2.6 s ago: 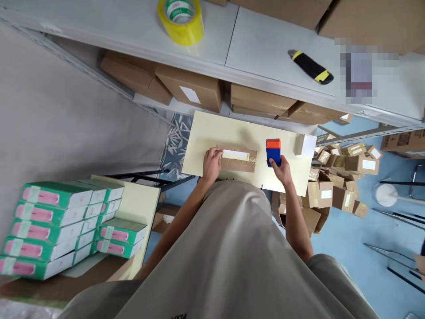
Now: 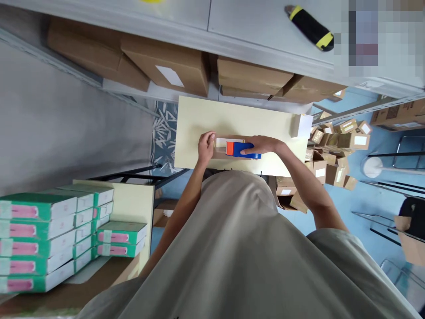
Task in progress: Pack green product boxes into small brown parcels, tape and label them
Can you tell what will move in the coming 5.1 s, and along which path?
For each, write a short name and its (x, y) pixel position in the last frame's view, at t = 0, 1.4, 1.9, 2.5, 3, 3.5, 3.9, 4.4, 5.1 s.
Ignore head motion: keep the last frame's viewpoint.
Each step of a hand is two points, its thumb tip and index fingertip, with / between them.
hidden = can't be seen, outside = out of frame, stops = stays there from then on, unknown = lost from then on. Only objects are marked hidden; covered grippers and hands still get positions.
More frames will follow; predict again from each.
orange and blue tape dispenser: (242, 150) (269, 147) (271, 148) (271, 148) (271, 147) (258, 185) (256, 207) (257, 212) (264, 211)
left hand: (214, 132)/(216, 133) (211, 140)/(204, 134) (220, 146)/(212, 150) (206, 155)/(205, 148) (212, 173)/(211, 169) (244, 185)/(242, 177) (246, 201)/(244, 191) (248, 213)/(245, 199) (257, 219)/(251, 203)
right hand: (239, 155)/(244, 149) (265, 153)/(267, 152) (240, 149)/(249, 147) (250, 157)/(251, 148) (268, 153)/(273, 149) (255, 191)/(258, 184) (259, 215)/(256, 202) (261, 218)/(257, 204) (271, 213)/(266, 207)

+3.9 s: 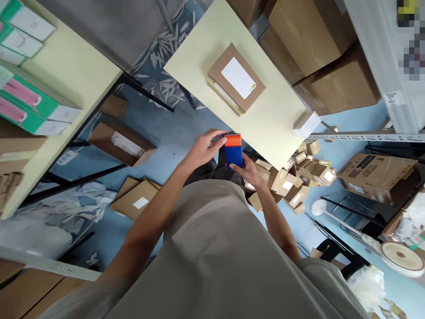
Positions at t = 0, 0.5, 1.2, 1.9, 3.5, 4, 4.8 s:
small brown parcel with white labels: (236, 80) (236, 80) (236, 80) (236, 80) hidden (240, 80) (221, 82)
orange and blue tape dispenser: (233, 151) (232, 155) (239, 159) (247, 162) (238, 140) (268, 120) (234, 130)
left hand: (227, 139)/(229, 132) (225, 144)/(226, 135) (233, 150)/(232, 141) (239, 146)/(234, 150) unknown
right hand: (229, 164)/(230, 157) (229, 169)/(231, 158) (240, 172)/(240, 163) (246, 171)/(250, 163) (235, 147)/(237, 147) (262, 122)/(264, 125) (236, 138)/(234, 132)

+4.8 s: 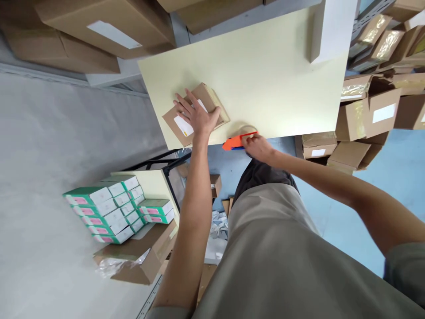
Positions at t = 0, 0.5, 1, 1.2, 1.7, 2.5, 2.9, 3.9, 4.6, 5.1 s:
small brown parcel with white labels: (195, 114) (197, 117) (198, 114) (196, 114) (198, 115) (198, 115) (198, 115) (200, 118) (221, 93) (231, 89)
orange and blue tape dispenser: (240, 139) (249, 111) (258, 102) (248, 107) (194, 21) hidden hidden hidden hidden hidden
left hand: (221, 106)/(199, 89) (226, 125)/(226, 107) (233, 133)/(233, 122) (235, 130)/(233, 122) (170, 39)/(182, 40) (184, 89)/(188, 87) (214, 120)/(216, 121) (188, 65)/(182, 58) (193, 91)/(196, 100) (204, 103)/(204, 107)
right hand: (248, 143)/(243, 136) (251, 120)/(251, 111) (257, 113)/(263, 104) (245, 114)/(254, 108) (204, 44)/(211, 26) outside (236, 133)/(231, 129) unknown

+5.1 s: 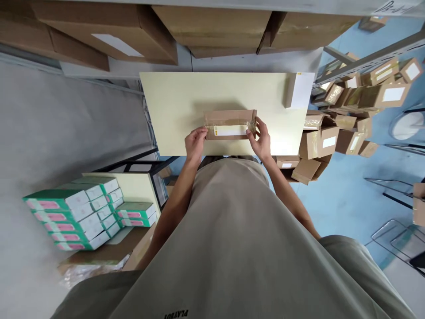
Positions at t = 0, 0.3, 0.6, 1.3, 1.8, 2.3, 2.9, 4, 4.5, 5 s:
right hand: (248, 131)/(256, 113) (247, 132)/(254, 113) (242, 131)/(251, 114) (251, 127)/(251, 124) (253, 127)/(250, 123) (254, 127)/(249, 126) (254, 128)/(252, 126) (255, 128)/(252, 126) (256, 127)/(252, 124) (251, 128)/(248, 124)

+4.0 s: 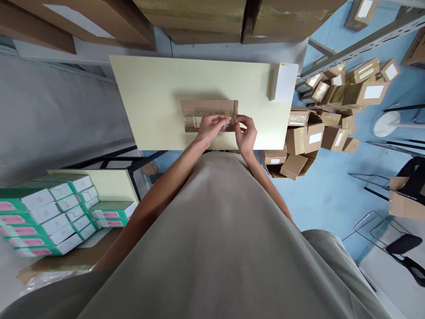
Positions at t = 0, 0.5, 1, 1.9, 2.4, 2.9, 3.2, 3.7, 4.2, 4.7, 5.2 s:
small brown parcel with white labels: (210, 115) (210, 115) (209, 115) (211, 117) (215, 98) (217, 106) stops
white label with yellow mark: hidden hidden hidden hidden hidden hidden hidden (281, 83) (293, 89) (278, 124) (268, 127)
left hand: (231, 119)/(230, 120) (231, 118)/(232, 118) (223, 117)/(220, 121) (184, 119)/(184, 116) (193, 119)/(185, 109) (191, 118)/(187, 104) (219, 102)/(220, 87) (236, 105)/(240, 95) (266, 104)/(278, 76) (263, 114)/(271, 98) (268, 131)/(255, 132)
right hand: (237, 120)/(235, 119) (238, 119)/(235, 116) (233, 120)/(231, 117) (231, 117)/(235, 115) (234, 120)/(237, 115) (262, 110)/(257, 103) (278, 68)/(275, 63) (283, 64)/(274, 70) (294, 100)/(284, 100) (276, 141)/(273, 142) (280, 113)/(280, 117)

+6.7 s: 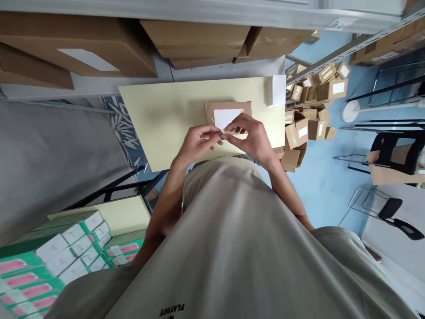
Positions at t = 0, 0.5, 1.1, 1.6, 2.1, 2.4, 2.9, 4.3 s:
white label with yellow mark: (229, 132) (208, 131) (215, 134) (232, 128) (255, 124) (264, 120) (273, 118) (240, 133)
right hand: (221, 135)/(223, 132) (226, 129)/(232, 135) (223, 131)/(228, 137) (239, 126)/(241, 133) (262, 121)/(258, 128) (272, 117)/(266, 125) (282, 117)/(273, 124) (259, 130)/(257, 137)

